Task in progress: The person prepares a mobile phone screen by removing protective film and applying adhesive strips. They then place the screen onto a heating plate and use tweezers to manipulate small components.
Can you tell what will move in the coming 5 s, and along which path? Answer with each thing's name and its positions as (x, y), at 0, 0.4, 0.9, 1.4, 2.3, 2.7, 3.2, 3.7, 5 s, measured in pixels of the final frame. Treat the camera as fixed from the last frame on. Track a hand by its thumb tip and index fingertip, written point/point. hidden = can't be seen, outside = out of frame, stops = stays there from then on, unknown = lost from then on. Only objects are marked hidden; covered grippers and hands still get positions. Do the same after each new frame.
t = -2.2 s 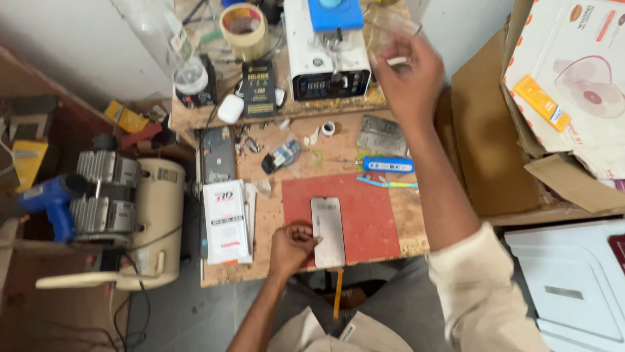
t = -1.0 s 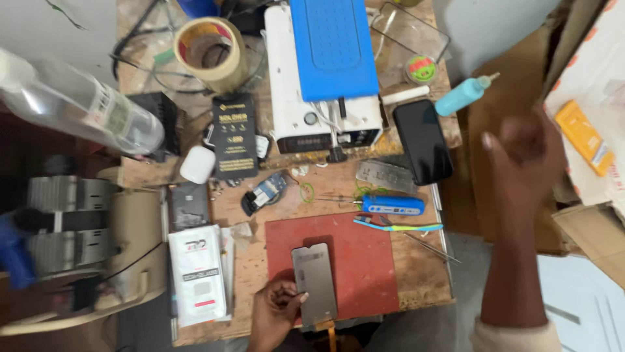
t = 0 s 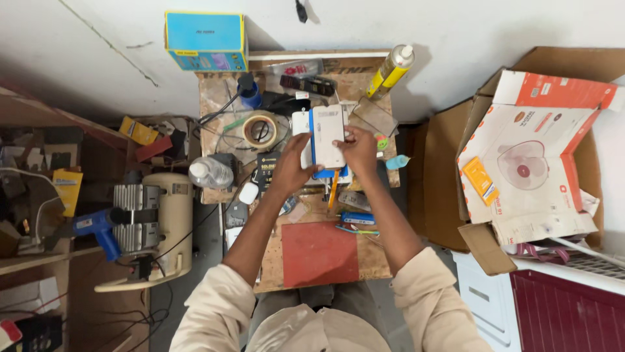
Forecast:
phone screen with orange flex cable: (328, 136) (326, 144) (324, 147) stops
black power plug with cord: (246, 83) (246, 83) (246, 83) (246, 83) (246, 83) (246, 83) (246, 83) (237, 86) outside
left hand: (321, 169)/(310, 132) (318, 173)/(310, 138) (317, 174)/(309, 140) (314, 176)/(308, 142) (310, 173)/(294, 140) (194, 232)/(172, 220) (186, 168)/(181, 159) (229, 111)/(224, 95) outside
right hand: (334, 142)/(342, 127) (333, 149)/(342, 137) (330, 156)/(340, 140) (335, 158)/(340, 143) (348, 156)/(350, 147) (363, 238)/(360, 232) (335, 266)/(332, 257) (362, 285)/(359, 278) (302, 274)/(299, 265)

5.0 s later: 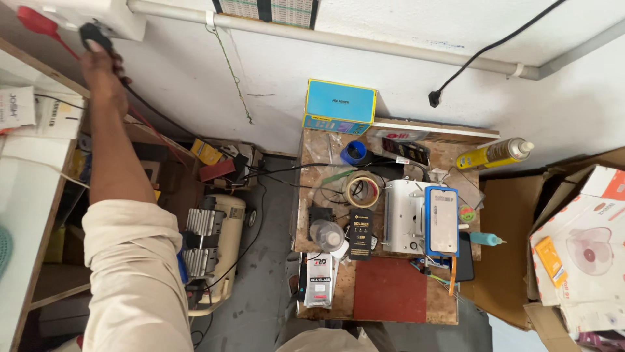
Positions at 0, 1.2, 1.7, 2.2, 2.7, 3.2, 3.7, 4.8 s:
left hand: (89, 38)/(108, 48) (111, 44)/(109, 30) (229, 177)/(225, 163) (458, 256)/(461, 221) (450, 252)/(452, 217) stops
right hand: (389, 337)/(384, 325) (389, 331)/(384, 324) (436, 316)/(436, 314) (455, 284)/(454, 277) (437, 267)/(453, 242) (434, 265)/(452, 239) (435, 266)/(453, 239) (449, 292)/(463, 271)

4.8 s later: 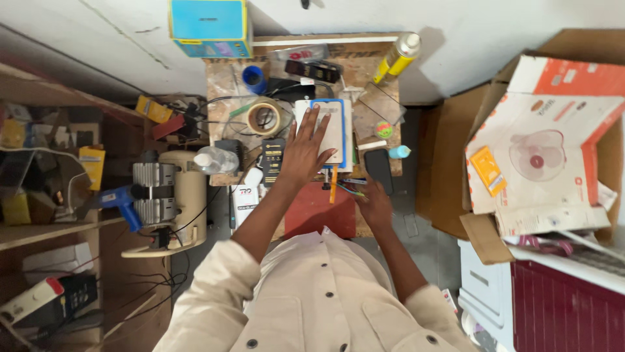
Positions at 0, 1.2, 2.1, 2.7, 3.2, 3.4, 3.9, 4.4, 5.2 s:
small light blue squeeze bottle: (399, 153) (399, 153) (399, 153) (399, 153) (399, 153) (399, 153) (387, 166) (397, 104) (344, 75)
clear plastic bottle: (216, 160) outside outside hidden hidden hidden hidden hidden hidden
left hand: (332, 152)/(324, 116) outside outside outside (246, 204)/(245, 187) (262, 192)/(263, 180) (246, 243)/(245, 232) (228, 267)/(227, 254) (219, 274)/(219, 263)
right hand: (354, 197)/(365, 175) (338, 252)/(341, 244) (287, 242)/(295, 236) (299, 221)/(312, 221) (357, 203)/(359, 202) (374, 191)/(378, 195) (379, 170)/(389, 154) (387, 107)/(398, 93) (344, 88)/(351, 72)

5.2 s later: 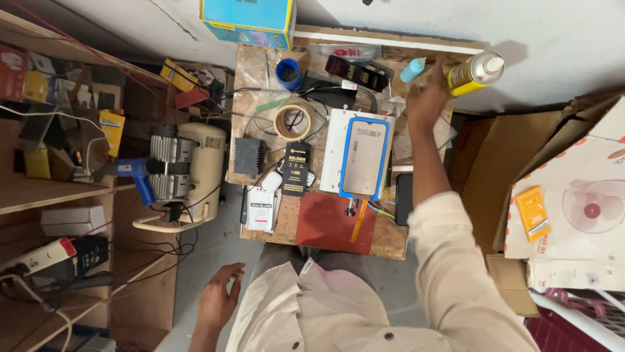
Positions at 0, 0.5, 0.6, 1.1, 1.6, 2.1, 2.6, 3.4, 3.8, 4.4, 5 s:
wire spool with green and orange label: (433, 163) (432, 158) (438, 158) (470, 161) (499, 325) (329, 327) outside (320, 345) (311, 329) (320, 313) (316, 320)
left hand: (240, 276)/(242, 264) (248, 273)/(251, 261) (250, 274)/(253, 262) (265, 273)/(269, 260) (375, 302)/(378, 267) (331, 303)/(325, 263) (308, 302)/(309, 287) (312, 301)/(311, 265) (314, 281)/(310, 258) (313, 265)/(301, 250) (313, 273)/(297, 255)
right hand: (414, 89)/(429, 72) (438, 155)/(447, 151) (428, 159)/(443, 152) (458, 154)/(461, 149) (473, 271)/(469, 247) (343, 291)/(341, 273) (340, 298)/(343, 284) (337, 287)/(333, 278) (368, 267)/(363, 262) (325, 280)/(325, 262) (346, 276)/(348, 270)

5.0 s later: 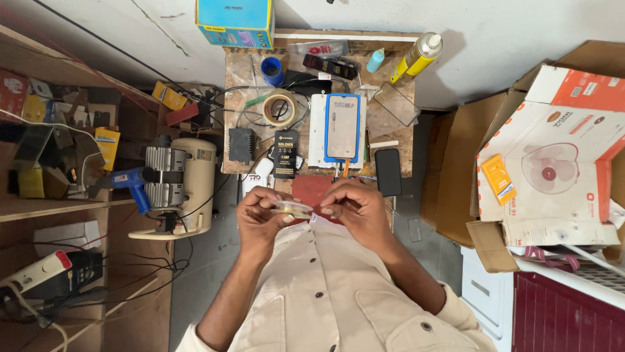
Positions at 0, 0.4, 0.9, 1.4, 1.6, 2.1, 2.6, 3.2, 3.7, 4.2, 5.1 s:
wire spool with green and orange label: (291, 209) (279, 205) (273, 214) (285, 235) (281, 233) (273, 229) (272, 248) (271, 234) (296, 207) (289, 195) hidden
small white cloth: (368, 91) (368, 91) (368, 91) (368, 91) (368, 91) (368, 91) (368, 91) (382, 72) (370, 162) (336, 191) (316, 186)
left hand: (295, 216)/(280, 201) (281, 210)/(272, 193) (290, 214)/(286, 211) (308, 231)/(306, 228) (304, 228)/(304, 223) (296, 225)/(295, 220) (292, 238)/(290, 235) (292, 228)/(289, 224) (323, 212)/(321, 208) (320, 199)/(319, 199) (291, 199)/(288, 201)
right hand: (323, 209)/(325, 205) (341, 197)/(338, 200) (366, 184)/(357, 191) (334, 219)/(334, 218) (329, 236)/(327, 230) (365, 203)/(363, 199) (377, 84)/(380, 76) (390, 75)/(392, 71) (381, 151)/(378, 146) (352, 181)/(350, 174) (340, 180)/(338, 178)

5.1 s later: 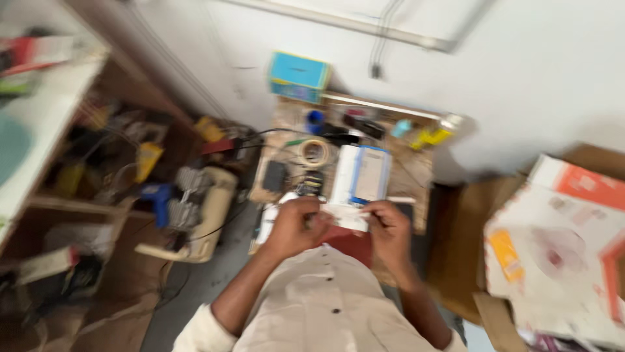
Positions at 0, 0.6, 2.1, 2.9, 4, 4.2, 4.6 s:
small white cloth: (346, 216) (365, 206) (369, 217) (370, 221) (364, 229) (363, 227) (367, 225)
left hand: (324, 221)/(321, 223) (331, 212)/(329, 212) (346, 227)/(352, 227) (353, 229)/(358, 230) (354, 231)/(352, 231) (352, 235)/(352, 232) (353, 229)/(353, 227)
right hand: (367, 215)/(365, 213) (390, 214)/(380, 218) (379, 216)/(395, 185) (373, 224)/(382, 200) (377, 228)/(394, 196) (362, 233)/(361, 220) (375, 227)/(370, 217)

